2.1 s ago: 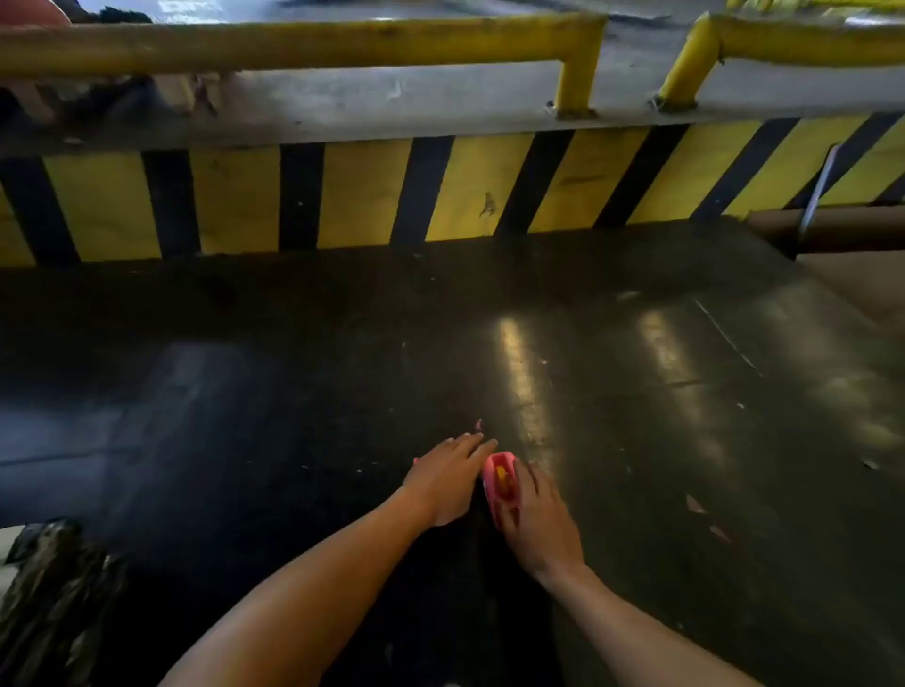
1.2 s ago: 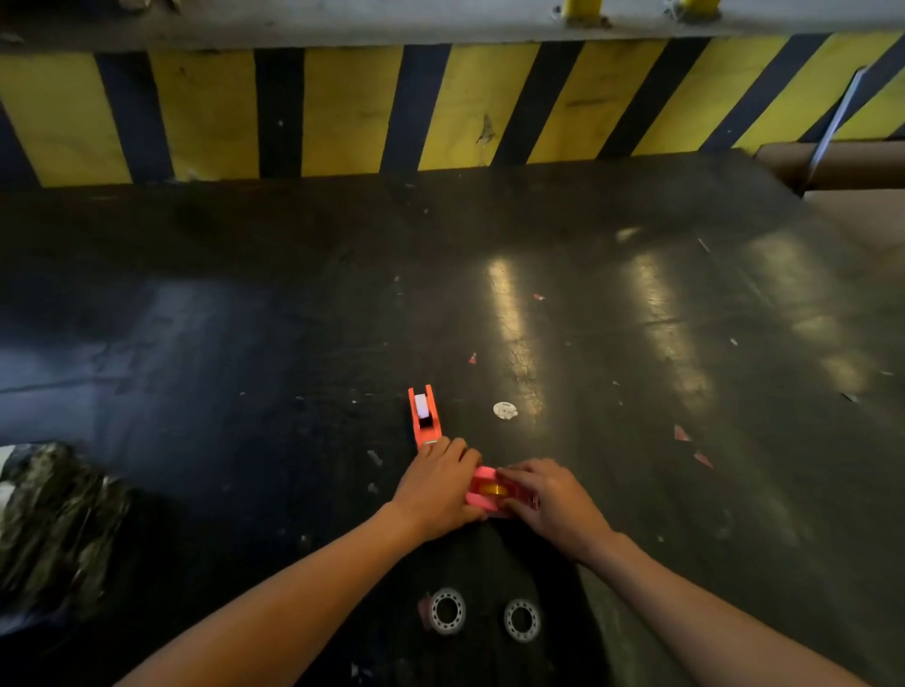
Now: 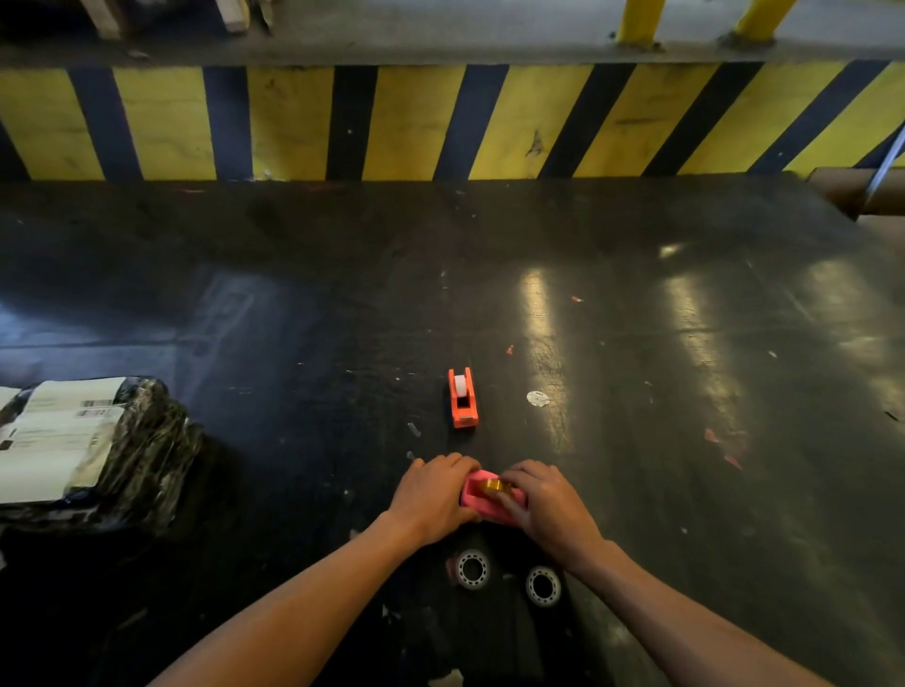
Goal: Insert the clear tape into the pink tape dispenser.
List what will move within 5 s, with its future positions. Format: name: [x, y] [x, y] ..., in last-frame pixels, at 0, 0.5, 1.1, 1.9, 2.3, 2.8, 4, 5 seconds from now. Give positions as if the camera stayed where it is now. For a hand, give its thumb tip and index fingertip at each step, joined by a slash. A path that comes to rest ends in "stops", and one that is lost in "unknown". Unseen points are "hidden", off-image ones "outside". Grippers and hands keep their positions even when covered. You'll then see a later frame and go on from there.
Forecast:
pink tape dispenser: [489, 500] [510, 515] [510, 515] [510, 515] [510, 515] [510, 515] [510, 515] [494, 499]
yellow tape roll: [491, 486] [518, 477] [602, 536] stops
clear tape roll: [543, 585] [543, 585] [543, 585] [533, 553] [539, 454] [534, 455] [518, 472] [492, 484]
small clear tape spindle: hidden [508, 481] [491, 479] [480, 488] [517, 455] [530, 455] [520, 475] hidden
left hand: [488, 511]/[481, 463] [512, 497]/[515, 470] [495, 483]/[494, 459] [489, 490]/[485, 475] [518, 464]/[517, 441] [529, 458]/[527, 442] [510, 481]/[505, 459] [490, 514]/[487, 462]
right hand: [494, 495]/[497, 480] [522, 482]/[516, 481] [586, 548]/[595, 522] [525, 557]/[521, 547] [554, 458]/[548, 440] [549, 458]/[539, 437] [530, 477]/[532, 459] [499, 493]/[504, 486]

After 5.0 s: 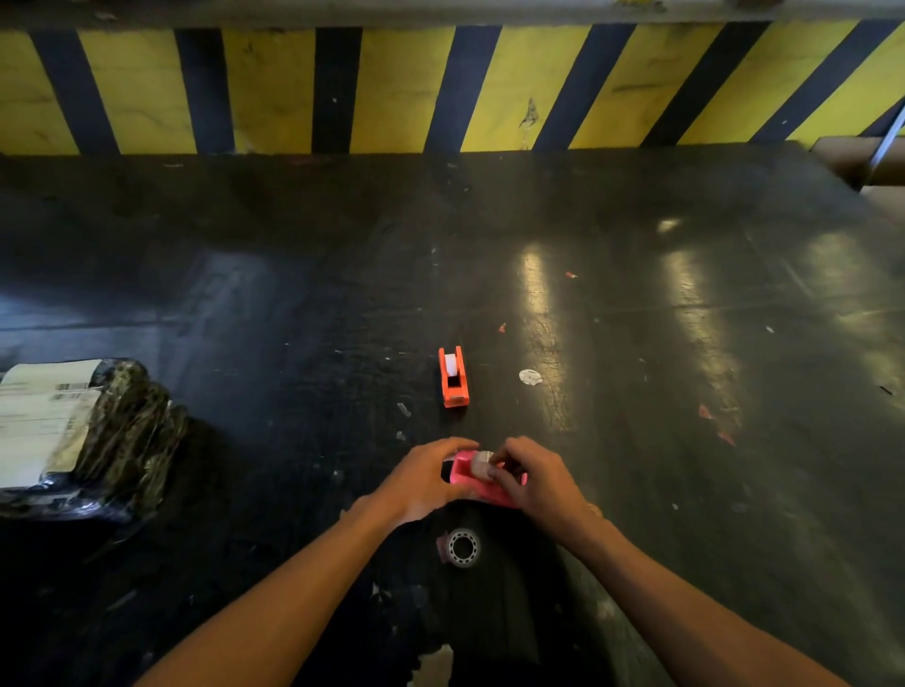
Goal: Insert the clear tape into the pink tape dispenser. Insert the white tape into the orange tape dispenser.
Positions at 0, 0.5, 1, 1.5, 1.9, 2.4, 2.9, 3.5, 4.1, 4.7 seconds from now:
pink tape dispenser: [484, 480] [481, 483] [476, 483] [489, 483] [490, 483] [490, 481] [489, 481] [483, 480] [524, 368] [531, 370]
clear tape roll: [482, 465] [477, 472] [479, 472] [484, 473] [484, 473] [485, 474] [488, 474] [483, 473] [534, 366] [534, 362]
left hand: [480, 494]/[478, 443] [475, 479]/[485, 458] [481, 479]/[485, 460] [479, 482]/[481, 462] [475, 481]/[480, 463] [474, 480]/[479, 462] [474, 479]/[479, 461] [432, 456]/[430, 411] [428, 447]/[414, 410] [439, 383]/[428, 363]
right hand: [489, 473]/[494, 467] [487, 479]/[483, 477] [485, 471]/[481, 470] [530, 482]/[531, 477] [534, 488]/[527, 483] [528, 484]/[525, 478] [510, 479]/[516, 483] [478, 493]/[494, 433] [512, 382]/[543, 347] [464, 375]/[477, 348]

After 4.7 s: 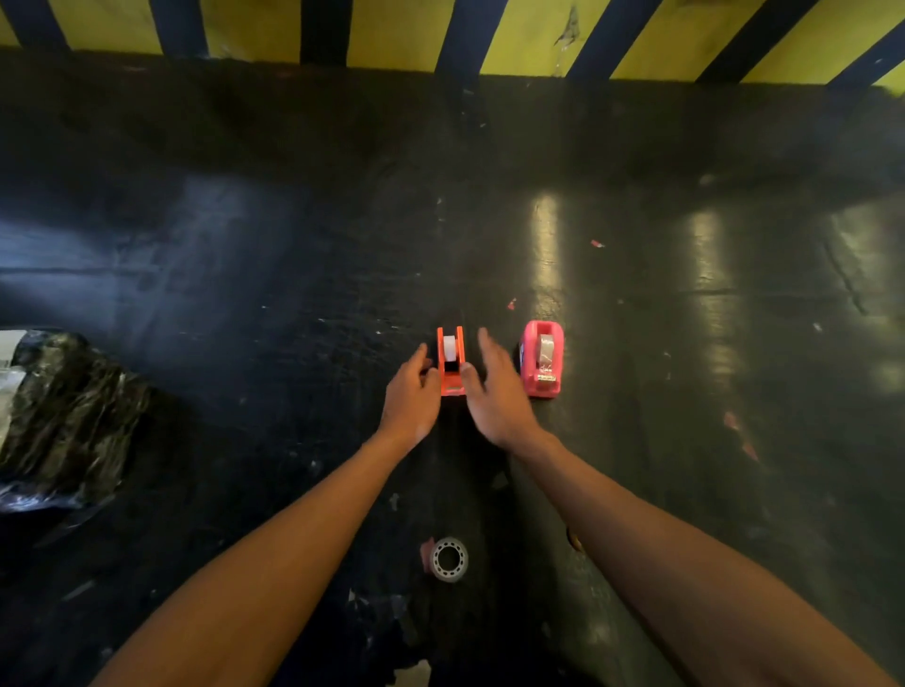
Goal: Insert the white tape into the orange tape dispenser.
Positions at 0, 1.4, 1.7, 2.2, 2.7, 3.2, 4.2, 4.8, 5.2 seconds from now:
orange tape dispenser body: [455, 364] [495, 475] [479, 484] [515, 466] [517, 475] [511, 477] [491, 489] [491, 496] [482, 502]
orange dispenser side cover: [441, 360] [384, 511] [342, 668] stops
translucent whitish tape roll: [448, 558] [448, 558] [448, 558] [448, 558] [450, 561] [443, 480] [471, 480] stops
white tape roll: [450, 347] [490, 504] [462, 565] [423, 599] outside stops
left hand: [436, 369]/[424, 343] [408, 469]/[386, 444] [467, 451]/[472, 450] [438, 504]/[446, 478] [442, 579]/[477, 532] [457, 479]/[450, 454] [482, 496]/[479, 450] [480, 507]/[477, 453] [486, 499]/[480, 465]
right hand: [465, 365]/[482, 332] [489, 482]/[500, 427] [474, 493]/[473, 441] [510, 480]/[523, 429] [514, 488]/[527, 437] [505, 493]/[519, 439] [484, 502]/[497, 445] [486, 511]/[490, 450] [478, 515]/[480, 460]

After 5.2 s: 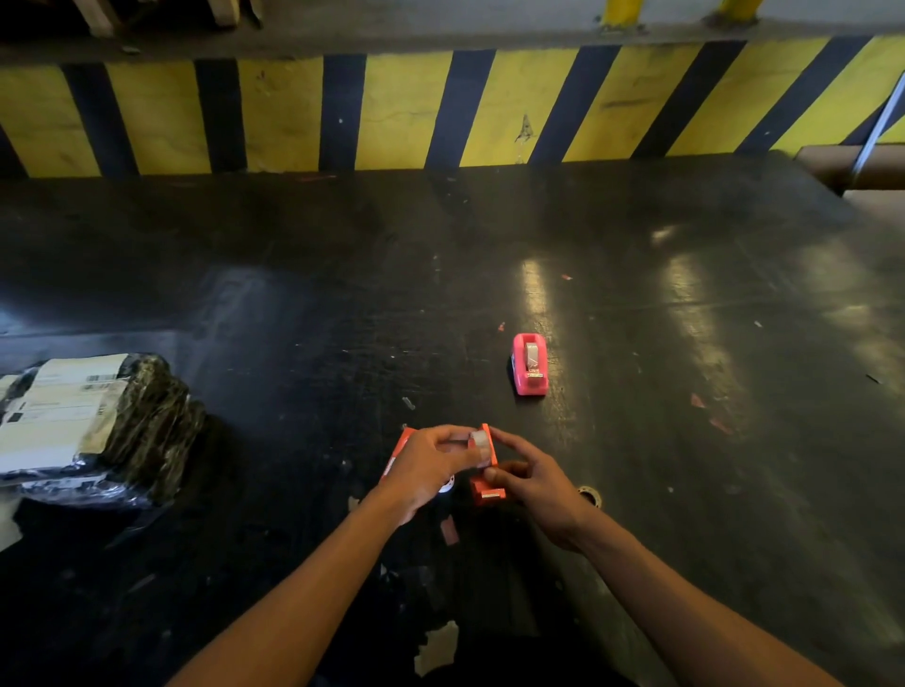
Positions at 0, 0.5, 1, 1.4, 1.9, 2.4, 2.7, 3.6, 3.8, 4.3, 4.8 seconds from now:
orange tape dispenser body: [488, 466] [496, 460] [493, 449] [491, 445] [485, 451] [484, 442] [481, 438] [486, 502] [480, 512] stops
orange dispenser side cover: [397, 452] [408, 446] [452, 448] [462, 442] [464, 449] [466, 442] [462, 437] [478, 514] [475, 522] stops
translucent whitish tape roll: [479, 448] [486, 439] [486, 431] [483, 428] [479, 433] [478, 425] [473, 421] [473, 499] stops
left hand: [490, 449]/[484, 433] [418, 451]/[403, 434] [458, 437]/[465, 439] [470, 438]/[459, 407] [470, 439]/[463, 413] [467, 434]/[470, 409] [463, 429]/[463, 407] [477, 517]/[475, 475] [475, 523]/[471, 483] stops
right hand: [485, 472]/[482, 426] [497, 460]/[494, 424] [495, 460]/[493, 414] [494, 455]/[492, 409] [489, 461]/[486, 417] [491, 444]/[485, 402] [486, 427]/[475, 400] [503, 512]/[494, 474] [484, 492]/[495, 494] [490, 489]/[496, 494] [527, 497]/[535, 509]

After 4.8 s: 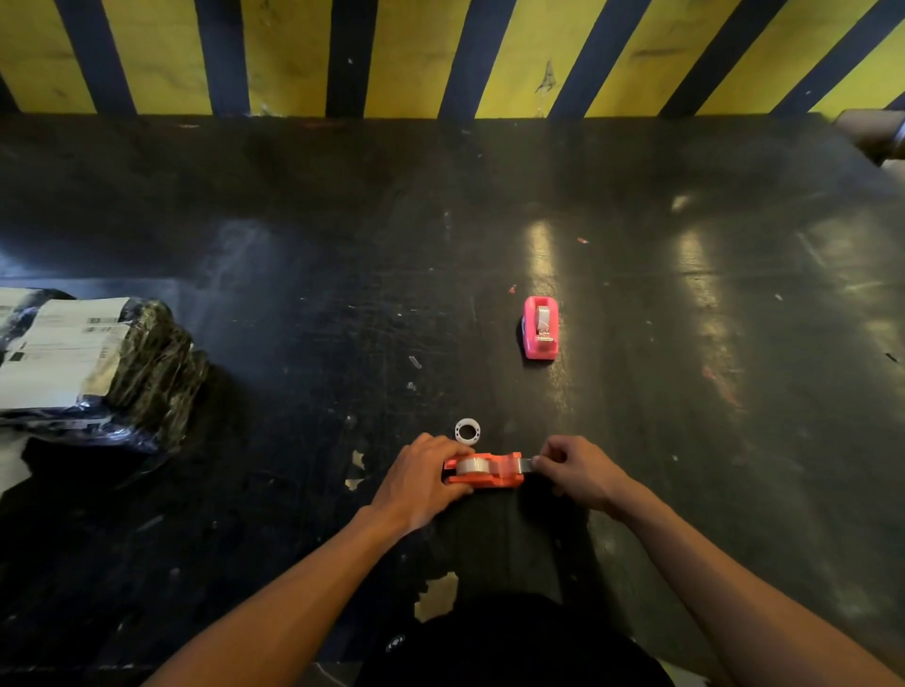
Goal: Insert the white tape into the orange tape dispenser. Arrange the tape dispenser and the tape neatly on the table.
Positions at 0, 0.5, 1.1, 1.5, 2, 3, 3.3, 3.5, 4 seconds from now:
orange tape dispenser body: [486, 469] [485, 468] [472, 472] [482, 384] [493, 315] [494, 329] stops
orange dispenser side cover: [484, 482] [482, 481] [468, 484] [470, 394] [482, 321] [482, 331] stops
yellow tape roll: [589, 463] [589, 463] [589, 463] [589, 463] [589, 463] [564, 456] [476, 395] [441, 346] [441, 327]
translucent whitish tape roll: [474, 465] [472, 465] [469, 467] [487, 377] [489, 312] stops
white tape roll: [467, 431] [467, 431] [467, 431] [467, 431] [467, 431] [459, 418] [418, 363] [401, 331] [406, 323]
left hand: [473, 484]/[474, 444] [472, 484]/[473, 445] [413, 449]/[410, 409] [418, 417]/[407, 383] [422, 413]/[408, 384] [465, 435]/[473, 404] [425, 381]/[420, 352] [407, 349]/[400, 324] [410, 345]/[401, 310]
right hand: [532, 459]/[539, 471] [525, 472]/[524, 484] [478, 498]/[464, 439] [477, 397]/[488, 372] [477, 324]/[500, 300] [567, 469]/[562, 434] [473, 408]/[474, 388] [442, 360]/[440, 337] [446, 341]/[444, 311]

